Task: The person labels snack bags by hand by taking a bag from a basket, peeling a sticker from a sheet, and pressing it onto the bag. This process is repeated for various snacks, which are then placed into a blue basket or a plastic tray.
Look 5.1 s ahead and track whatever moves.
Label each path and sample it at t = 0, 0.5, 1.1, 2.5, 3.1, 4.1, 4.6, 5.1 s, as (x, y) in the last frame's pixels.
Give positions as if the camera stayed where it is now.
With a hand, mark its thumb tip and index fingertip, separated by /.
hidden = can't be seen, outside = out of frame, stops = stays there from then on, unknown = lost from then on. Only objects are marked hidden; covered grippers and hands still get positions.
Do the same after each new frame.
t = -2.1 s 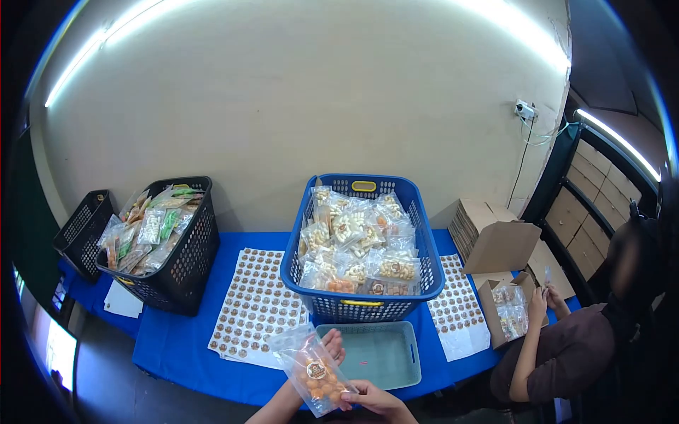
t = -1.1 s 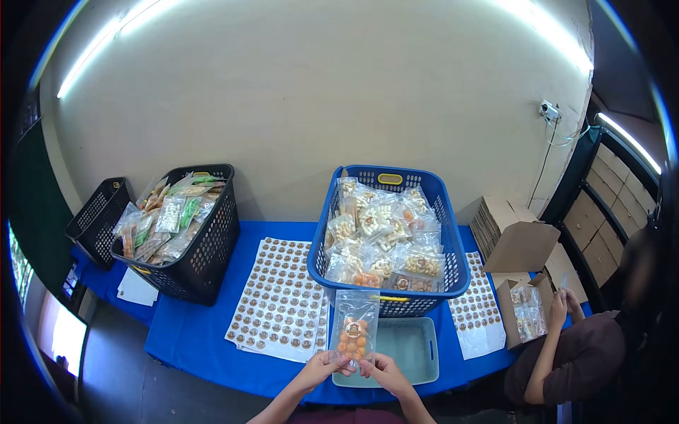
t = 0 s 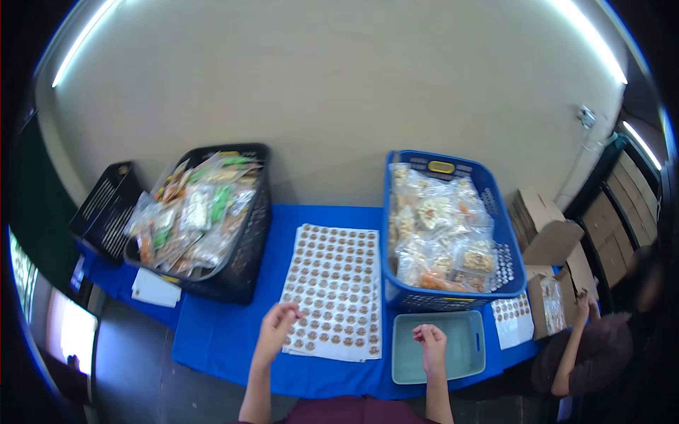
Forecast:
clear bag of white oblong snacks: (197, 207) (197, 207) (197, 207) (194, 202) (245, 261) (289, 319) stops
round brown sticker: hidden hidden hidden (310, 347) (319, 333) (285, 327) (283, 326) (286, 331)
left hand: (293, 313)/(298, 309) (182, 283)/(184, 279) (188, 224)/(179, 218) (187, 222)/(187, 219) (232, 295)/(243, 265) (285, 335)/(287, 316) stops
right hand: (424, 327)/(419, 330) (372, 337)/(375, 322) (377, 352)/(375, 347) (307, 352)/(312, 345) (324, 331)/(322, 330) (293, 328)/(299, 317) (288, 328)/(299, 314) (283, 322)/(288, 314)

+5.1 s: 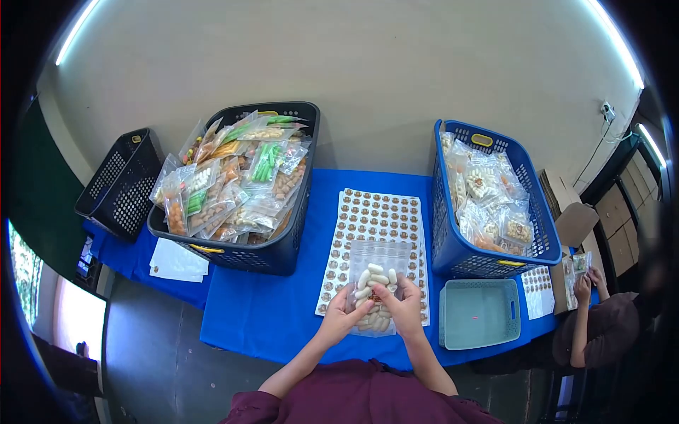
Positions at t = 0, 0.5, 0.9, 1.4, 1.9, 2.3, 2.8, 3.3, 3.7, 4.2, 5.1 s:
clear bag of white oblong snacks: (378, 287) (382, 292) (375, 294) (369, 287) (377, 291) (382, 286) (371, 278) (393, 287) (412, 312) (426, 302) (502, 280)
round brown sticker: (376, 297) (376, 301) (377, 304) (372, 295) (379, 298) (376, 293) (371, 286) (391, 295) hidden hidden hidden
left hand: (370, 303)/(369, 284) (373, 302)/(373, 288) (371, 302)/(369, 288) (368, 293)/(367, 280) (372, 300)/(374, 288) (378, 304)/(377, 292) (369, 295)/(368, 280) (385, 296)/(384, 285) (408, 311)/(407, 302) (417, 312)/(412, 309) (498, 289)/(491, 276)
right hand: (377, 286)/(378, 278) (382, 296)/(383, 286) (388, 298)/(388, 291) (376, 301)/(378, 293) (388, 293)/(386, 288) (387, 290)/(389, 283) (377, 299)/(377, 290) (390, 302)/(391, 300) (414, 316)/(414, 306) (425, 309)/(426, 298) (502, 296)/(501, 278)

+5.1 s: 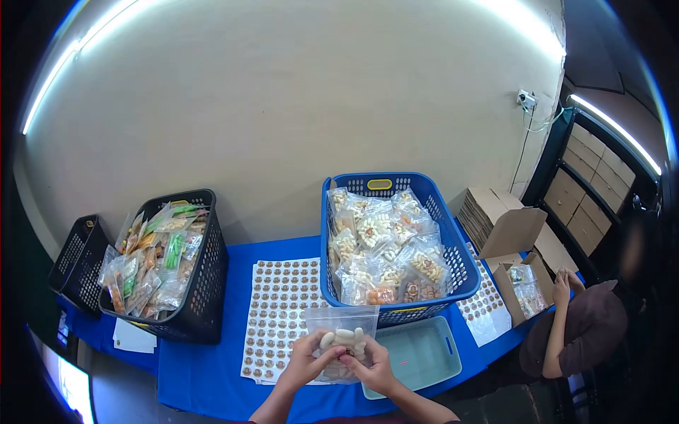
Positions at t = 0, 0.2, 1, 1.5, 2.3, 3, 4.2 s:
clear bag of white oblong snacks: (343, 342) (356, 349) (380, 363) (378, 337) (390, 373) (340, 352) (409, 317)
left hand: (342, 351)/(336, 338) (356, 355)/(350, 345) (375, 352)/(374, 349) (373, 314)/(373, 320) (377, 344)/(383, 336) (319, 342)/(325, 350) (396, 338)/(396, 329)
right hand: (342, 359)/(344, 340) (356, 363)/(358, 347) (383, 355)/(389, 351) (397, 350)/(404, 352) (400, 363)/(404, 360) (358, 360)/(362, 356) (418, 351)/(413, 345)

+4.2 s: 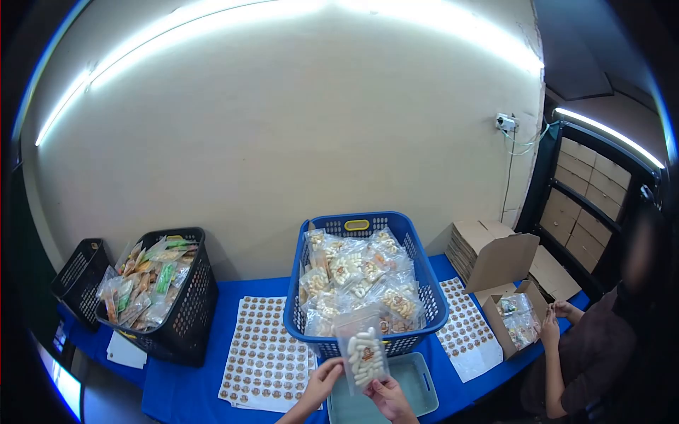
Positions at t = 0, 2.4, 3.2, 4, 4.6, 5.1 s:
clear bag of green stick snacks: (165, 278) (165, 278) (161, 276) (199, 397) (155, 370) (152, 375)
left hand: (342, 368)/(345, 360) (191, 358)/(190, 375) (116, 411)/(125, 414) (175, 383)/(174, 371) (159, 377)/(159, 372) (158, 383)/(158, 379)
right hand: (371, 383)/(367, 378) outside (169, 287)/(177, 283) (218, 398)/(218, 394) (241, 399)/(250, 393) (243, 402)/(246, 395)

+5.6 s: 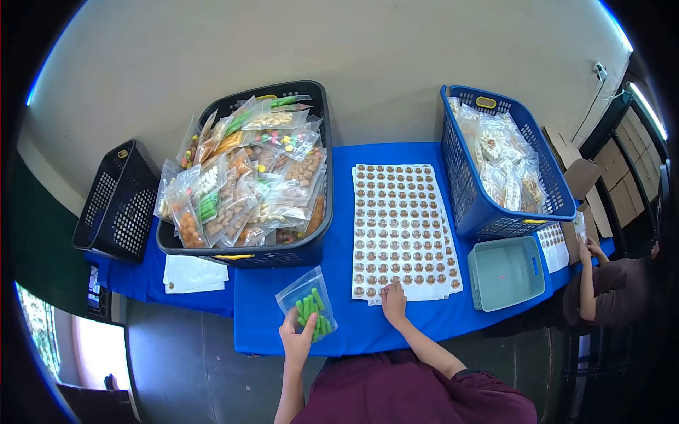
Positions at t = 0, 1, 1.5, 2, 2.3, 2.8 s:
clear bag of green stick snacks: (309, 306) (347, 294) (415, 282) (472, 264) (447, 261) (500, 263)
round brown sticker: hidden hidden hidden hidden (408, 307) (533, 262)
left hand: (315, 316)/(307, 308) (351, 305)/(339, 295) (411, 294)/(401, 284) (466, 276)/(455, 265) (444, 271)/(431, 262) (494, 272)/(478, 259)
right hand: (384, 295)/(387, 290) (383, 294)/(385, 294) (408, 297)/(413, 297) (406, 291)/(407, 287) (408, 300)/(404, 304) (536, 266)/(535, 263)

